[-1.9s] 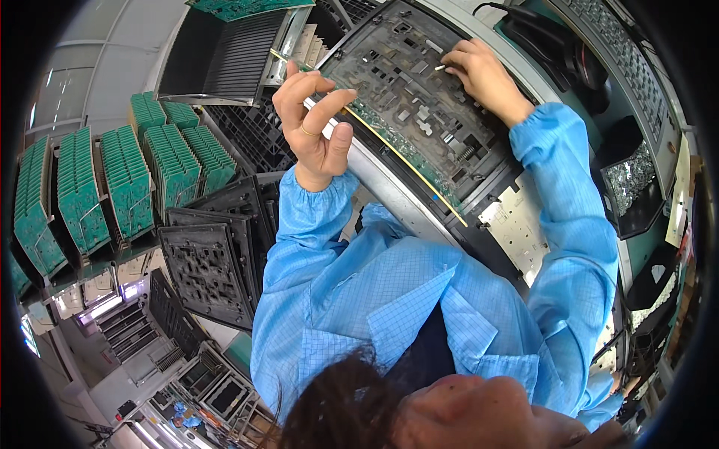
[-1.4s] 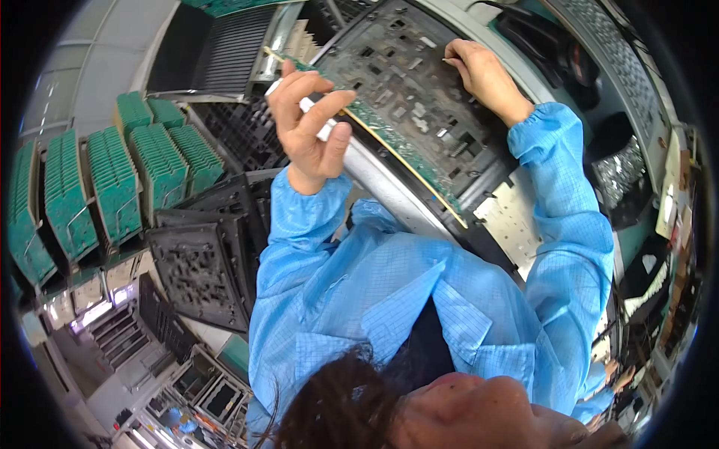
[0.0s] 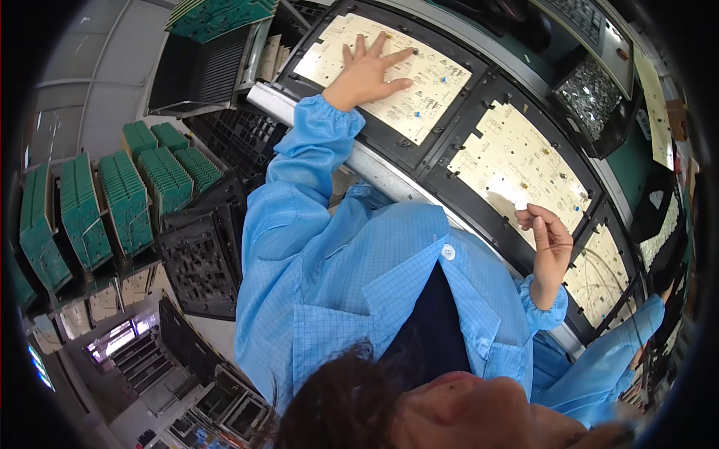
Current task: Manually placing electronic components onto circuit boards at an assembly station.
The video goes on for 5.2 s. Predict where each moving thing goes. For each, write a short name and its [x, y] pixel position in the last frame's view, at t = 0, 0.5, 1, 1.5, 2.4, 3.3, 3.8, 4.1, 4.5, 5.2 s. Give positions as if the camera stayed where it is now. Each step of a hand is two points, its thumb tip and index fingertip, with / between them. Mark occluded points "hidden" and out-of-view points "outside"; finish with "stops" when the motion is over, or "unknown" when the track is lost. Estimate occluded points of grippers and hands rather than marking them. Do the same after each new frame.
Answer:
small white connector: [521, 207] [466, 187] hidden hidden hidden hidden hidden hidden hidden hidden
left hand: [408, 82]/[410, 52] [400, 143]/[404, 133] [415, 131]/[429, 123] [429, 122]/[422, 118] [299, 30]/[272, 39] [316, 36]/[296, 50] [288, 39]/[288, 62] [261, 49]/[276, 58] [264, 49]/[277, 60] [268, 49]/[277, 63]
right hand: [538, 218]/[530, 205] [489, 198]/[480, 189] [466, 197]/[458, 188] [462, 193]/[454, 184] [492, 196]/[494, 177] [476, 196]/[468, 180] [644, 213]/[651, 210] [650, 199]/[651, 196] [656, 209]/[658, 209] [573, 217]/[570, 203]

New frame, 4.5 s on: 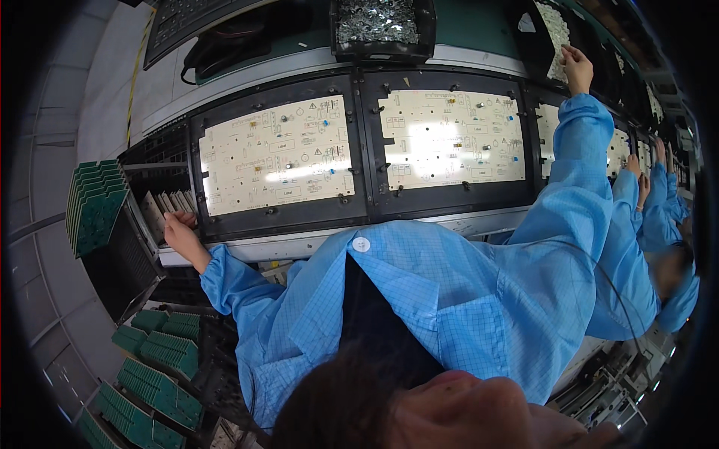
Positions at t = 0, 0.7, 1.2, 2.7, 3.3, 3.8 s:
right hand: [563, 47]/[564, 45] [510, 125]/[498, 115] [508, 131]/[507, 122] [486, 113]/[488, 111] [504, 127]/[509, 121] [504, 159]/[502, 153]

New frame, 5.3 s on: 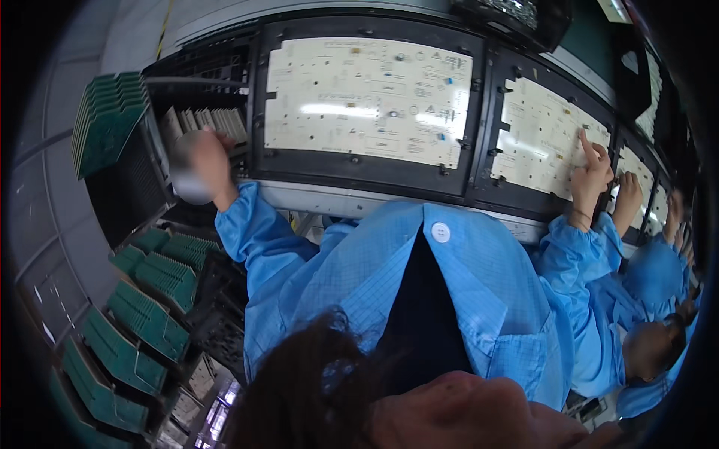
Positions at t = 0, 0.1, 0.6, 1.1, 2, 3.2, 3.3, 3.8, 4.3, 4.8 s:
left hand: [205, 128]/[223, 136] [205, 128]/[223, 136] [240, 145]/[235, 138] [262, 160]/[260, 152] [268, 126]/[258, 118] [283, 40]/[284, 31] [283, 43]/[285, 37] [357, 39]/[343, 26] [363, 43]/[345, 35] [383, 96]/[386, 69]
right hand: [583, 164]/[582, 133] [585, 161]/[579, 130] [467, 167]/[467, 151] [444, 158]/[443, 144] [354, 152]/[348, 138] [359, 157]/[354, 146] [358, 158]/[354, 148] [355, 158]/[350, 146] [416, 120]/[420, 112] [471, 56]/[475, 54]

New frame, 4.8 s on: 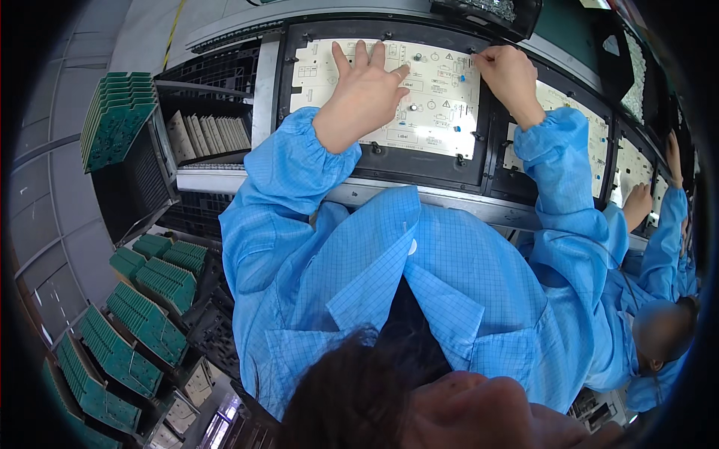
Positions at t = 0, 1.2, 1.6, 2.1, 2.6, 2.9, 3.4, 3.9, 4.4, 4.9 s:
small metal terminals: hidden hidden [451, 55] [486, 95] [474, 117] [461, 130] [477, 128] [480, 122] [465, 56] [464, 49]
left hand: [400, 91]/[403, 67] [328, 27]/[331, 20] [303, 27]/[313, 23] [301, 46]/[292, 26] [285, 73]/[281, 62] [309, 24]/[306, 8] outside [442, 28]/[441, 26] [409, 76]/[408, 72] [398, 70]/[402, 64]
right hand: [480, 57]/[484, 56] outside [447, 55]/[450, 53] [487, 92]/[486, 91] [478, 121]/[476, 116] [469, 131]/[467, 128] [482, 130]/[482, 127] [485, 124]/[484, 119] [467, 61]/[469, 52] [464, 56]/[470, 41]

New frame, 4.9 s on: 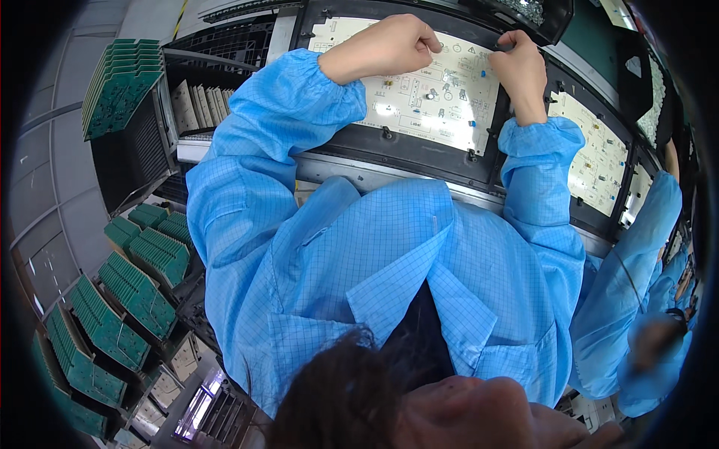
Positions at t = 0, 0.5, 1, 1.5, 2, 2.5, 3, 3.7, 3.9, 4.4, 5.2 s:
small metal terminals: [495, 47] [444, 71] [482, 75] [503, 80] [501, 77] [499, 56] [504, 54] [457, 91] [455, 96] [492, 86] [489, 103]
left hand: [426, 58]/[431, 53] [441, 45]/[440, 42] [478, 52]/[477, 45] [476, 50]/[472, 46] [480, 44]/[474, 42] [440, 71]/[441, 62] [453, 53]/[454, 51] [472, 41]/[470, 39] [476, 45]/[475, 45] [478, 47]/[474, 46] [453, 80]/[454, 79]
right hand: [495, 54]/[503, 40] [450, 72]/[455, 70] [488, 86]/[486, 79] [512, 91]/[508, 85] [507, 88]/[505, 81] [504, 62]/[507, 54] [503, 59]/[514, 50] [467, 90]/[473, 85] [462, 95]/[470, 93] [487, 92]/[491, 88] [493, 107]/[497, 100]

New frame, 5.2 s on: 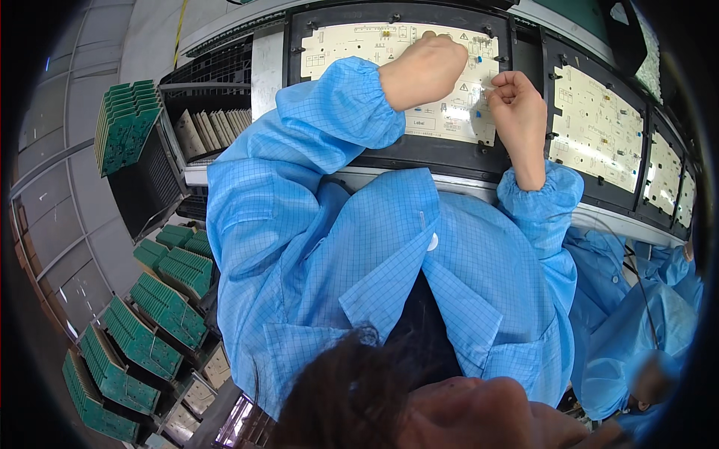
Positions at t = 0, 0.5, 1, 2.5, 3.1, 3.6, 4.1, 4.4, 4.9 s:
small metal terminals: [489, 89] [471, 79] [510, 72] [501, 88] [505, 89] [512, 98] [517, 100] [519, 98] [521, 126]
left hand: [446, 69]/[447, 69] [442, 38]/[443, 35] [461, 73]/[463, 67] [437, 81]/[435, 75] [454, 80]/[454, 76] [474, 89]/[472, 86] [479, 91]/[472, 85] [454, 106]/[456, 97] outside
right hand: [494, 91]/[497, 84] [474, 83]/[476, 74] [509, 75]/[513, 74] [504, 93]/[509, 83] [506, 97]/[508, 84] [523, 104]/[518, 96] [527, 107]/[521, 99] [531, 105]/[525, 99] [531, 133]/[527, 126]

